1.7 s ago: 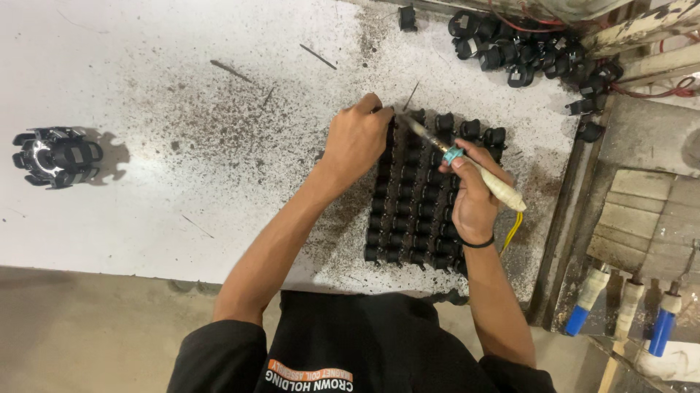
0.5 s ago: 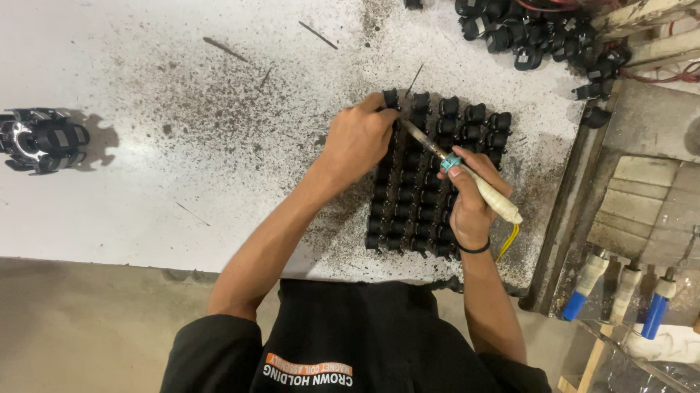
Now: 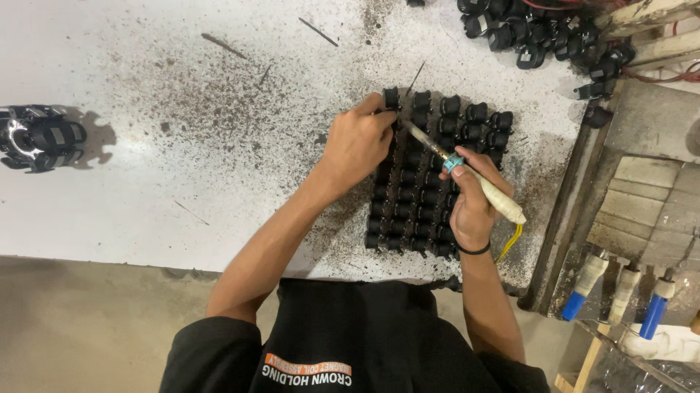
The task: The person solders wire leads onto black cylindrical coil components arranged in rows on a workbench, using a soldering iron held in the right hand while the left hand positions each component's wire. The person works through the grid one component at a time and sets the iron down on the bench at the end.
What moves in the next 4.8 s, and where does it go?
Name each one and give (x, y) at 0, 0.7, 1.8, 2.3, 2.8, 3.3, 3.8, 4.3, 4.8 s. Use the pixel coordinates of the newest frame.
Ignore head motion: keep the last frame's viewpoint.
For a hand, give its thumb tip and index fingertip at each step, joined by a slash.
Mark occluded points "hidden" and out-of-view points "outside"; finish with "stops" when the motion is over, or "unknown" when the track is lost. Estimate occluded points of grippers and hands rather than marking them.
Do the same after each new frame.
soldering iron with teal collar and yellow cord: (462, 170) (470, 169) (453, 192) (453, 191) (454, 213) (447, 212) (444, 214) (450, 215) (459, 232)
left hand: (385, 128)/(391, 120) (390, 120)/(386, 117) (383, 143)/(389, 139) (383, 142)/(386, 138) (372, 165)/(383, 155) (381, 168)/(386, 157) (375, 167)/(381, 162) (379, 164)/(383, 157) (373, 174)/(381, 164)
right hand: (465, 169)/(463, 151) (469, 167)/(471, 150) (458, 189)/(456, 172) (452, 190)/(453, 173) (457, 211)/(457, 192) (448, 210)/(446, 195) (446, 213)/(446, 196) (445, 212)/(446, 196) (462, 230)/(464, 211)

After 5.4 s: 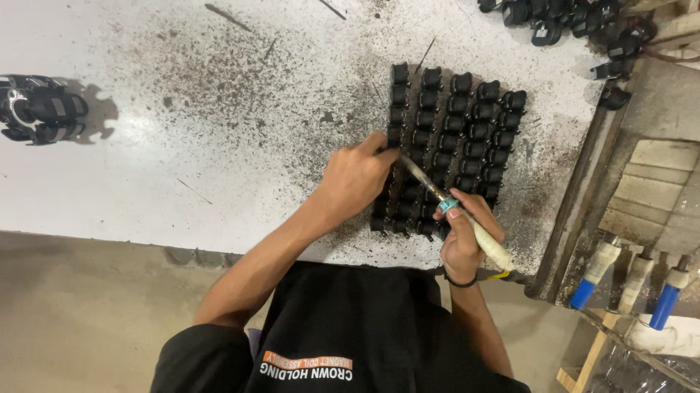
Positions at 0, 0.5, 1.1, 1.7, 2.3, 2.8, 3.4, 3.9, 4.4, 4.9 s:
soldering iron with teal collar and yellow cord: (454, 212) (449, 216) (443, 220) (443, 236) (446, 229) (441, 232) (443, 233) (442, 250) stops
left hand: (383, 164)/(392, 155) (381, 164)/(391, 156) (386, 159)/(391, 153) (381, 183)/(386, 172) (377, 181)/(387, 171) (377, 178)/(383, 170) (384, 177)/(384, 171) (370, 198)/(381, 188) (374, 207)/(384, 189) (371, 199)/(380, 189)
right hand: (456, 209)/(453, 191) (452, 214)/(453, 195) (439, 217)/(445, 199) (442, 234)/(447, 216) (447, 228)/(446, 211) (446, 229)/(448, 212) (437, 234)/(441, 215) (442, 250)/(444, 229) stops

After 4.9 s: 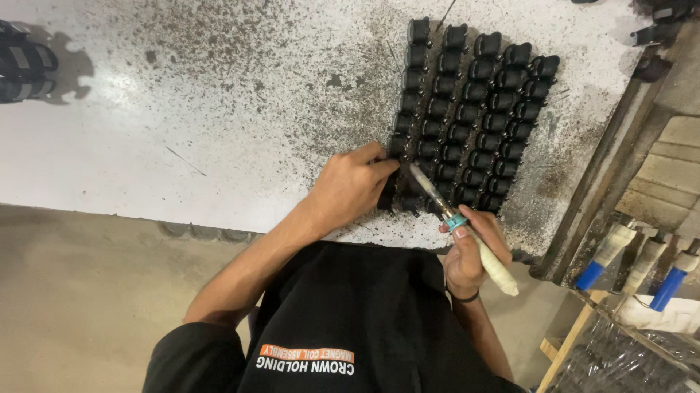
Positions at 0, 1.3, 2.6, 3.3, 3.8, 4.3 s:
soldering iron with teal collar and yellow cord: (462, 228) (447, 253) (451, 251) (443, 274) stops
left hand: (385, 175)/(395, 164) (381, 198)/(390, 183) (385, 196)/(389, 185) (373, 219)/(384, 204) stops
right hand: (459, 231)/(461, 209) (447, 253)/(451, 230) (447, 250)/(450, 229) (440, 271)/(445, 251) stops

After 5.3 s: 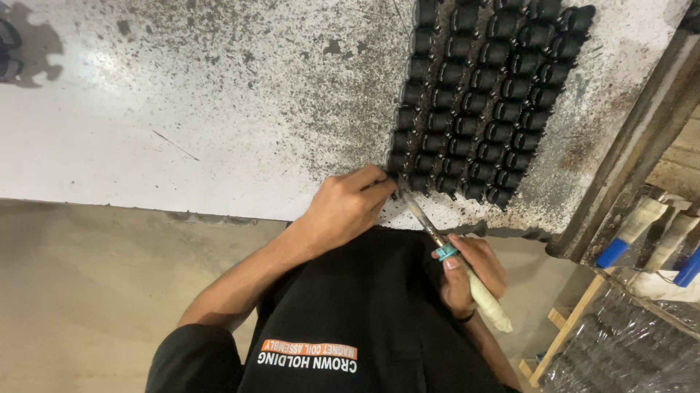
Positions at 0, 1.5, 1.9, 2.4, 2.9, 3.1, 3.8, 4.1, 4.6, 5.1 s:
soldering iron with teal collar and yellow cord: (452, 259) (654, 241) stops
soldering iron with cream handle and green cord: (673, 238) (673, 238) (647, 303) (569, 164) (561, 66) (548, 63) (536, 63) (545, 61) (541, 62) (525, 94)
short piece of solder wire: hidden (621, 341) (652, 356) hidden hidden hidden hidden hidden hidden hidden
left hand: (379, 198)/(393, 184) (611, 335)/(628, 338) (643, 348)/(657, 355) (675, 273)/(687, 271) outside outside outside outside outside (493, 14)/outside
right hand: (457, 255)/(459, 233) outside outside (575, 320)/(617, 299) (690, 67)/(673, 45) (655, 42)/(662, 16) (628, 36)/(626, 17) (641, 37)/(639, 17) (627, 41)/(627, 19) (592, 86)/(594, 69)

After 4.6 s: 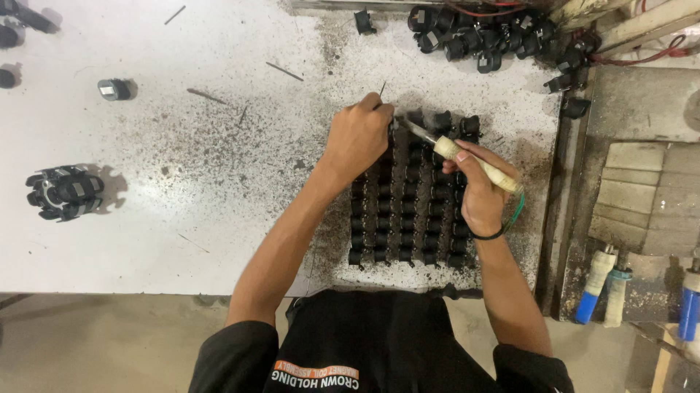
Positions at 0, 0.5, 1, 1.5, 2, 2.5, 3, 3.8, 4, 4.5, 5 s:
soldering iron with cream handle and green cord: (456, 154) (454, 176) (453, 173) (452, 174) (459, 176) (450, 196) (452, 195) (472, 200) (450, 217) stops
left hand: (383, 119)/(388, 114) (377, 143)/(388, 133) (380, 142)/(390, 139) (381, 146)/(387, 137) (381, 142)/(384, 135) (382, 160)/(389, 153) (380, 167)/(387, 159) (378, 158)/(380, 152) (371, 181)/(381, 174) stops
right hand: (462, 150)/(459, 137) (458, 176)/(458, 165) (462, 173)/(459, 162) (462, 173)/(460, 162) (473, 174)/(470, 163) (460, 196)/(458, 185) (461, 195)/(459, 185) (478, 203)/(475, 191) (460, 217)/(459, 206) stops

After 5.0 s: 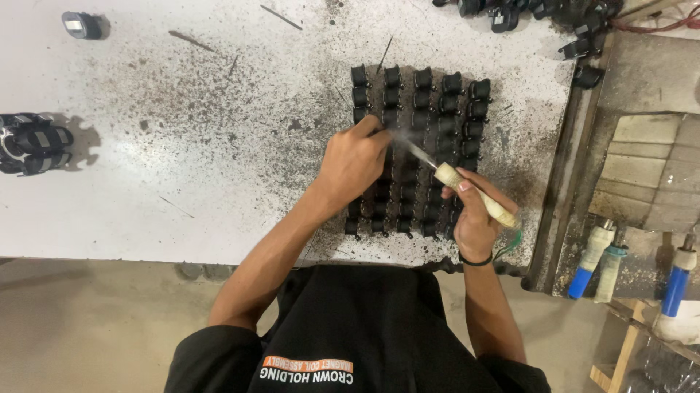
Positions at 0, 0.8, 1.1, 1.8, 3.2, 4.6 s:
soldering iron with cream handle and green cord: (456, 182) (455, 202) (452, 200) (452, 206) (446, 221) (442, 242)
left hand: (382, 141)/(390, 135) (373, 163)/(386, 154) (379, 161)/(395, 153) (381, 165)/(387, 161) (378, 189)/(387, 178) (373, 201)/(384, 191)
right hand: (469, 183)/(466, 172) (464, 206)/(461, 192) (461, 203)/(458, 190) (461, 208)/(459, 194) (453, 222)/(451, 210) (448, 246)/(448, 231)

